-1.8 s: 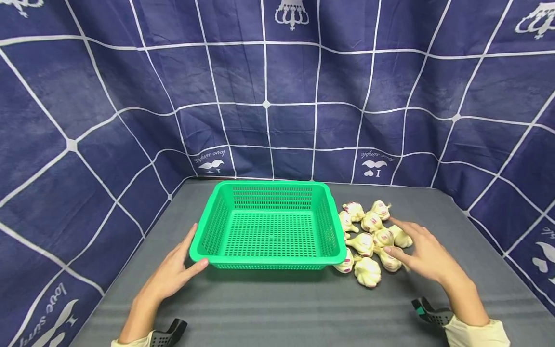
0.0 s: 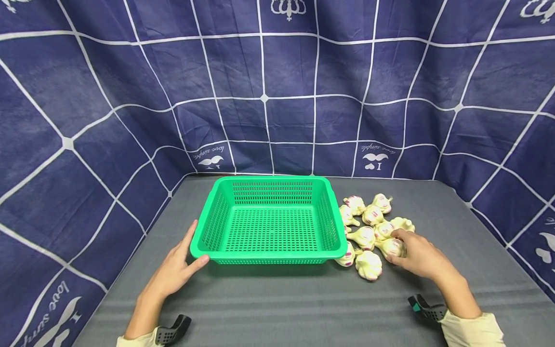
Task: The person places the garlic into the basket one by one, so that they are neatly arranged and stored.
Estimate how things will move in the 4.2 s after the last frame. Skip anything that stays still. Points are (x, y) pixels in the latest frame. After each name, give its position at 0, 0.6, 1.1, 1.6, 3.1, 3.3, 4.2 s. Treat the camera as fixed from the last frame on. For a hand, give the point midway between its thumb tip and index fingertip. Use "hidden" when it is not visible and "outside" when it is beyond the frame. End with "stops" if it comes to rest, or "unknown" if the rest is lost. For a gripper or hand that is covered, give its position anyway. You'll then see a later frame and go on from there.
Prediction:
white garlic bulb: (393, 249) (402, 245) (401, 231) (394, 224) (363, 206) (359, 201) (320, 190)
right hand: (389, 251) (402, 247) (402, 235) (395, 227) (362, 207) (357, 205) (317, 193)

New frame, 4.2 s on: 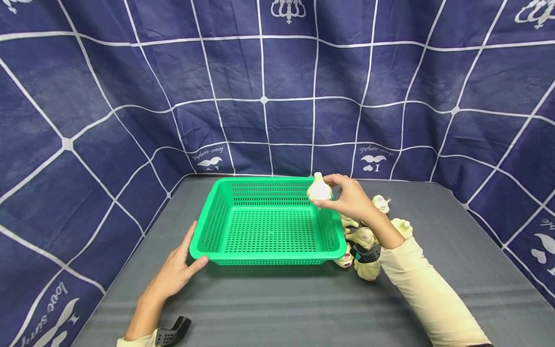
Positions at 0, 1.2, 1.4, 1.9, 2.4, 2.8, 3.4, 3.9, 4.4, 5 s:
white garlic bulb: (319, 191) (273, 184) (264, 185) (252, 193) (243, 195) (241, 198) (245, 204) (241, 205) (238, 206) (233, 205)
right hand: (316, 194) (268, 186) (258, 187) (245, 198) (235, 199) (235, 201) (242, 208) (238, 206) stops

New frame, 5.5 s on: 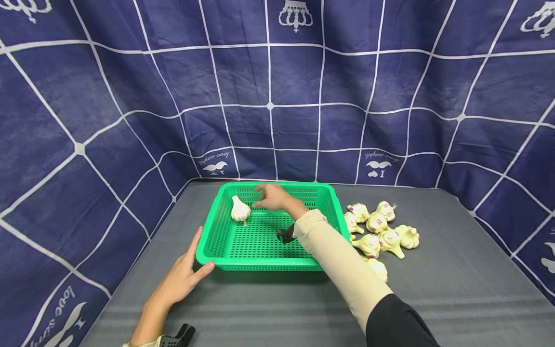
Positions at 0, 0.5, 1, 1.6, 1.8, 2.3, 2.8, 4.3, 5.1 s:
right hand: (249, 200) (264, 198) (285, 200) (297, 197) (301, 196) (313, 197) (324, 202) (389, 209) (408, 228)

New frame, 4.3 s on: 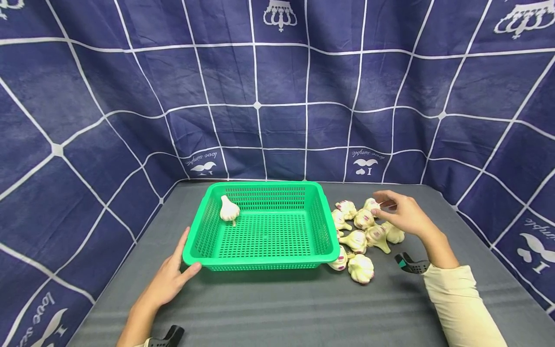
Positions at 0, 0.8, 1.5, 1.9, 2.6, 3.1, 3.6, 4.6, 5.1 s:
white garlic bulb: (394, 233) (394, 233) (394, 233) (394, 231) (397, 223) (388, 217) (376, 215) (345, 204) (328, 200)
right hand: (374, 205) (394, 223) (390, 233) (389, 233) (396, 223) (389, 216) (377, 215) (345, 203) (325, 198)

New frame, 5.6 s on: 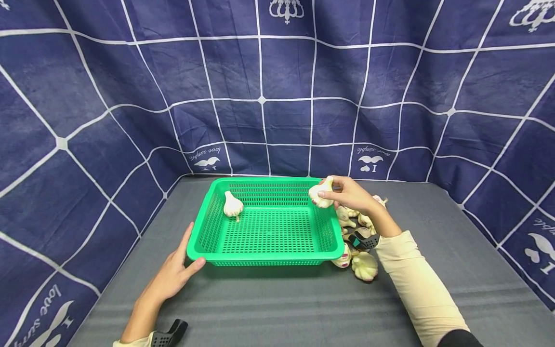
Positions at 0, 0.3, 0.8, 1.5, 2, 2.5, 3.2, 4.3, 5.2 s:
white garlic bulb: (322, 195) (314, 193) (299, 194) (284, 195) (276, 195) (267, 198) (256, 202) (253, 207) (253, 205)
right hand: (317, 191) (307, 189) (291, 192) (272, 193) (265, 196) (265, 204) (252, 204) stops

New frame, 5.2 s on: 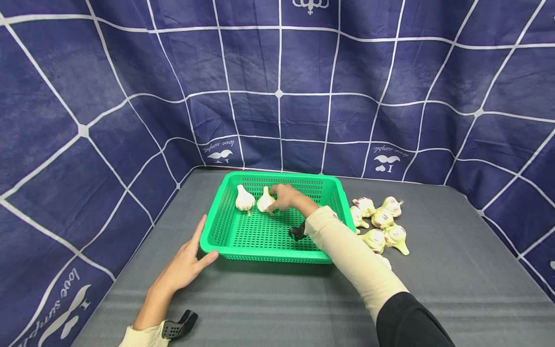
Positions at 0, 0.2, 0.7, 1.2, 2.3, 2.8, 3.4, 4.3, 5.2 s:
right hand: (265, 202) (265, 201) (273, 199) (281, 193) (313, 192) (334, 203) (356, 225) (380, 267) (378, 268)

